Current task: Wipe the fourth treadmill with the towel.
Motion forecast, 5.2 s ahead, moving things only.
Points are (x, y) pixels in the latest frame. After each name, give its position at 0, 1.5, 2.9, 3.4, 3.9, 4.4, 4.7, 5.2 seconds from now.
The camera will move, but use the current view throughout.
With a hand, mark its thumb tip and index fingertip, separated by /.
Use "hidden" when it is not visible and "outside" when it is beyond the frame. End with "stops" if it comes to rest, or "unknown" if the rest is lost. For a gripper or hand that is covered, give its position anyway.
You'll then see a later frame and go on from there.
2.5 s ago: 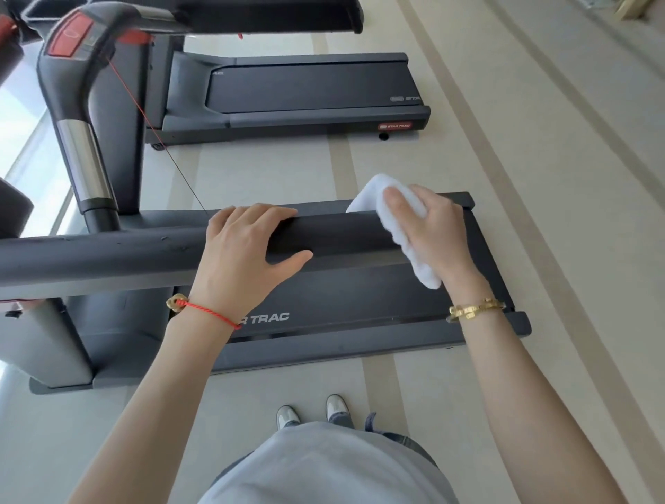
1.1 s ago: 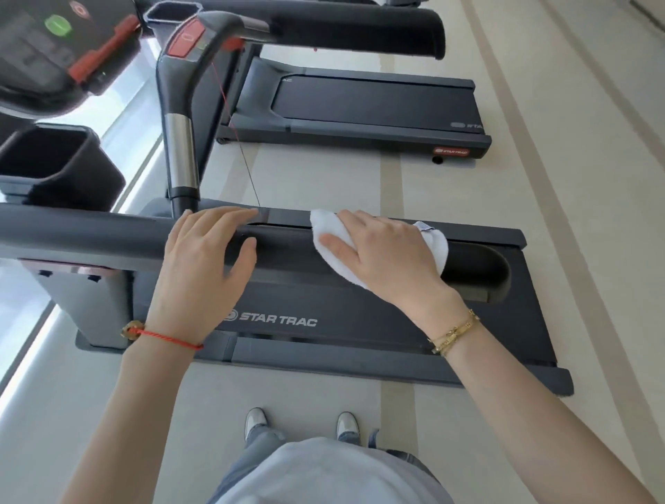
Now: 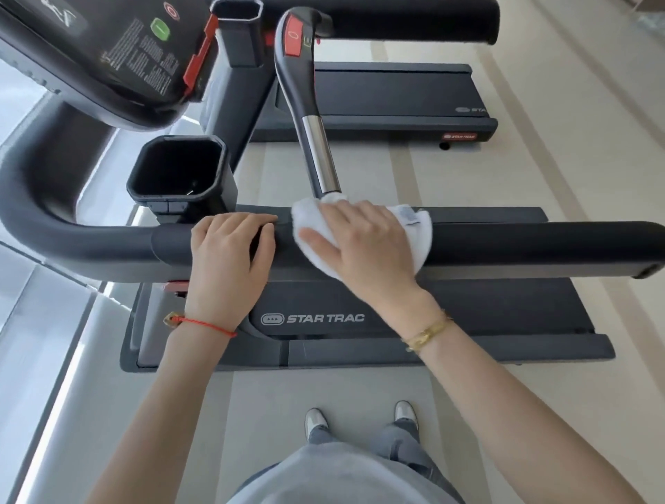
white towel: (355, 238) (590, 234) (658, 234) (660, 235) (659, 232) (652, 237) (654, 247) (631, 237)
left hand: (262, 225)/(271, 222) (498, 219)/(495, 224) (605, 218)/(580, 228) (606, 218)/(580, 229) (601, 220)/(580, 229) (603, 218)/(578, 230) (606, 217)/(581, 230) (586, 220)/(569, 212)
right hand: (310, 224)/(330, 209) (560, 217)/(561, 223) (651, 209)/(641, 232) (646, 213)/(652, 237) (653, 206)/(651, 237) (649, 216)/(636, 232) (664, 217)/(621, 231) (619, 213)/(604, 225)

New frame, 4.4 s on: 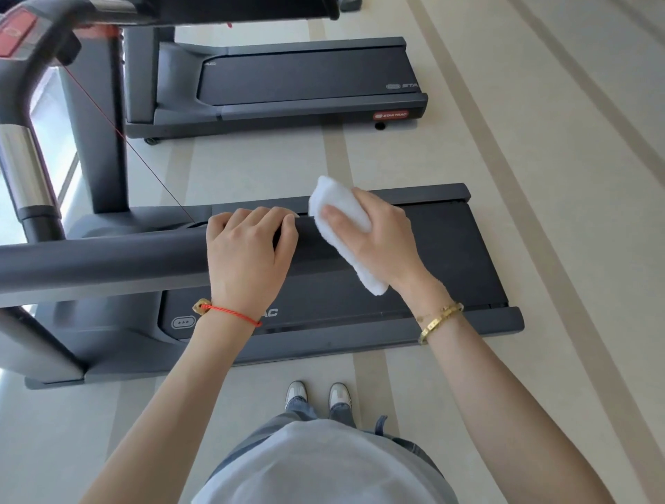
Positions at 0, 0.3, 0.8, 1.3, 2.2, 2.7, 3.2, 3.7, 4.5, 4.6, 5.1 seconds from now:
white towel: (346, 227) (376, 234) (326, 228) (224, 230) (69, 248) outside outside (3, 257) (271, 229) (300, 225) (371, 229)
left hand: (277, 212)/(286, 224) (278, 212)/(286, 224) (252, 216)/(257, 208) (92, 239)/(110, 233) outside outside outside outside (165, 227)/(181, 231) (194, 222)/(208, 227) (284, 211)/(293, 223)
right hand: (327, 206)/(340, 222) (371, 203)/(355, 219) (293, 206)/(313, 216) (165, 228)/(202, 220) (8, 235)/(68, 232) outside outside outside (232, 213)/(266, 228) (261, 213)/(292, 225) (372, 209)/(364, 211)

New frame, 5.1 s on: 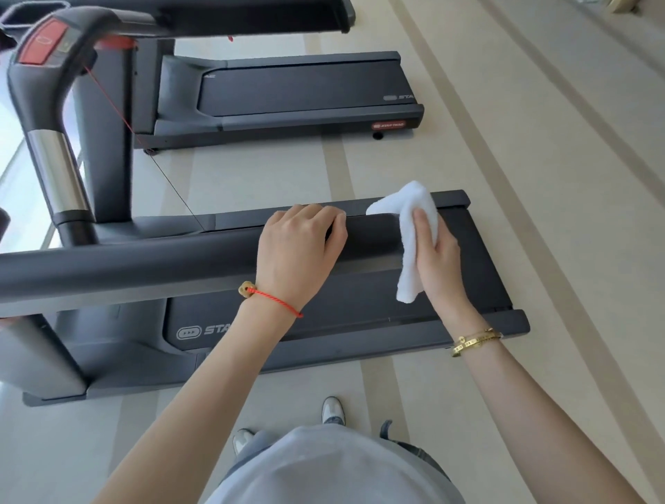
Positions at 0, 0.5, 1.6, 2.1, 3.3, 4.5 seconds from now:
white towel: (412, 229) (412, 229) (213, 243) (34, 256) outside outside
left hand: (331, 211)/(335, 223) (331, 211)/(337, 223) (100, 238)/(118, 239) outside outside outside
right hand: (413, 208)/(402, 212) (410, 207)/(398, 219) (158, 249)/(184, 218) outside/(7, 234) outside outside

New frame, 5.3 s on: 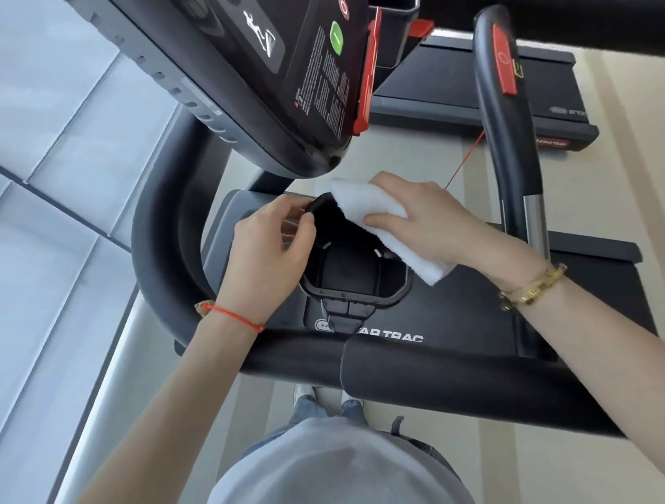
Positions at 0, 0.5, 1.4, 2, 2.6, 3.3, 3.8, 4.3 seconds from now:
white towel: (387, 224) (370, 218) (383, 261) (393, 257) (345, 283) (369, 278) (369, 281) (402, 248)
right hand: (362, 214)/(371, 203) (351, 206)/(361, 193) (397, 302)/(380, 251) (379, 274)/(394, 266) (320, 291)/(348, 294) (344, 309)/(373, 297) (338, 316)/(370, 297) (398, 235)/(422, 203)

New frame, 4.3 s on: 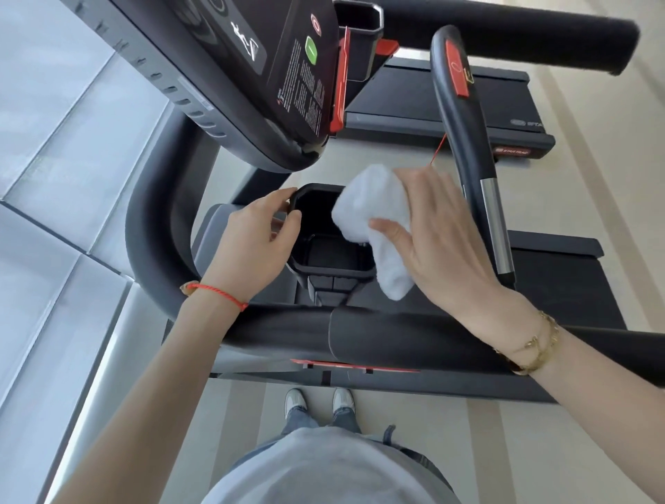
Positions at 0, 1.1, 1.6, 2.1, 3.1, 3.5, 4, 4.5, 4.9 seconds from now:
white towel: (376, 223) (346, 210) (336, 205) (338, 202) (380, 229) (364, 209) (351, 261) (334, 260) (332, 263)
right hand: (371, 209)/(391, 185) (321, 204)/(319, 175) (304, 203)/(312, 181) (306, 199)/(323, 173) (369, 222)/(380, 198) (350, 201)/(366, 176) (330, 272)/(344, 253) (323, 265)/(360, 273) (308, 271)/(345, 265)

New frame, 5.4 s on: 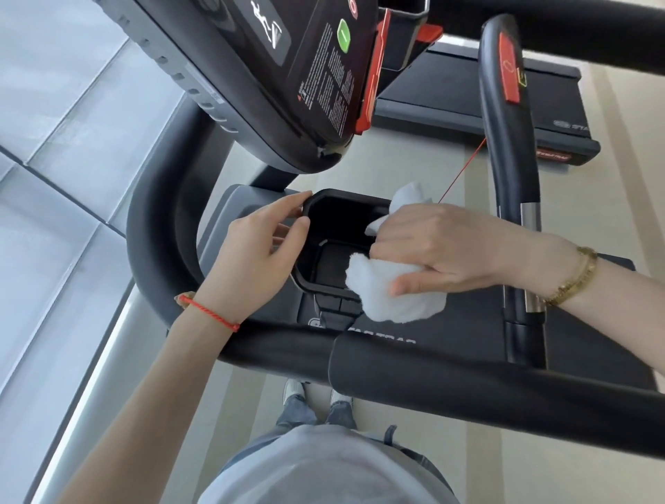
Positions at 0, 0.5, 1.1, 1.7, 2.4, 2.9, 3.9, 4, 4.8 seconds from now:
white towel: (395, 265) (360, 288) (384, 272) (355, 281) (338, 277) (333, 294) (394, 264) (387, 270) (393, 257)
left hand: (302, 218)/(311, 189) (303, 214)/(313, 191) (301, 215)/(315, 190) (295, 207)/(317, 192) (286, 190)/(319, 198) (289, 192)/(317, 191) (302, 220)/(304, 189) stops
right hand: (369, 270)/(381, 260) (311, 274)/(358, 291) (354, 286)/(388, 267) (308, 295)/(354, 289) (288, 221)/(309, 267) (275, 251)/(314, 271) (369, 292)/(376, 262) (358, 304)/(366, 274) (373, 270)/(373, 248)

